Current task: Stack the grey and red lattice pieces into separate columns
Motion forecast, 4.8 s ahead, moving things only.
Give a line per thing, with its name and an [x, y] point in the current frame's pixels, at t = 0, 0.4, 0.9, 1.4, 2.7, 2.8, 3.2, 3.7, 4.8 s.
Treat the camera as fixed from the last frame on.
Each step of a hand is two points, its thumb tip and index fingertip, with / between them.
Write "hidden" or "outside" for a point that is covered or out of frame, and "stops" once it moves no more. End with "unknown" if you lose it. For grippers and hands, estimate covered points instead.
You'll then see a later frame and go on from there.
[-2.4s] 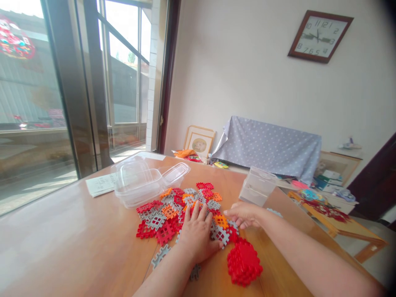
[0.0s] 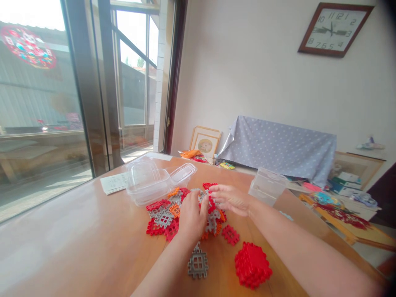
orange lattice piece: hidden hidden hidden hidden [218, 207] [218, 207] [217, 208] [212, 198] [223, 197]
left hand: [207, 199]/[204, 193] [213, 217]/[211, 205] [196, 206]/[199, 201] [199, 205]/[199, 201] [209, 223]/[209, 209] [209, 222]/[209, 209] [208, 222]/[209, 210] [194, 199]/[194, 199] [213, 201]/[213, 200]
right hand: [213, 196]/[211, 192] [232, 233]/[239, 224] [228, 237]/[231, 225] [230, 235]/[230, 225] [222, 209]/[220, 201] unknown

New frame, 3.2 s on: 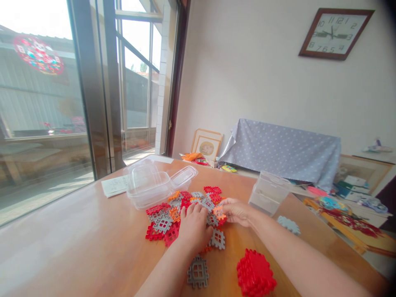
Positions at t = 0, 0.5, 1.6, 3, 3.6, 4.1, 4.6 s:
red lattice piece: hidden hidden hidden [256, 257] [257, 248] [256, 247] [264, 219]
orange lattice piece: [219, 212] [214, 202] [225, 201] stops
left hand: [209, 228]/[210, 214] [195, 204]/[195, 204] [214, 206]/[214, 205] [244, 287]/[242, 262] outside/[244, 290] outside/[249, 293] [258, 241]/[246, 236]
right hand: [220, 212]/[220, 206] [217, 198]/[217, 196] [266, 233]/[262, 242] [278, 285]/[277, 274] [274, 247]/[277, 257] [273, 265]/[269, 253] [287, 243]/[283, 224]

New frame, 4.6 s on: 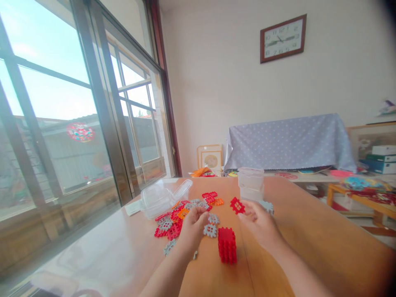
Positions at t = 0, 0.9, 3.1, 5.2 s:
stack of red lattice pieces: [227, 245] [227, 245] [239, 227] [247, 202]
red lattice piece: [238, 205] [196, 233] stops
left hand: [209, 213]/[208, 214] [194, 217]/[190, 209] [239, 244]/[232, 215] [248, 214]/[244, 203]
right hand: [240, 214]/[240, 203] [267, 201]/[265, 199] [282, 197]/[280, 201] [278, 197]/[277, 201]

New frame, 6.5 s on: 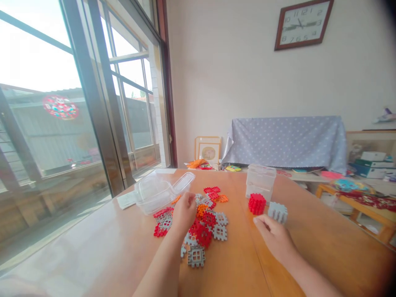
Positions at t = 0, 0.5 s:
left hand: [193, 201]/[196, 199] [227, 241]/[224, 234]
right hand: [256, 222]/[259, 230] [241, 231]/[239, 232]

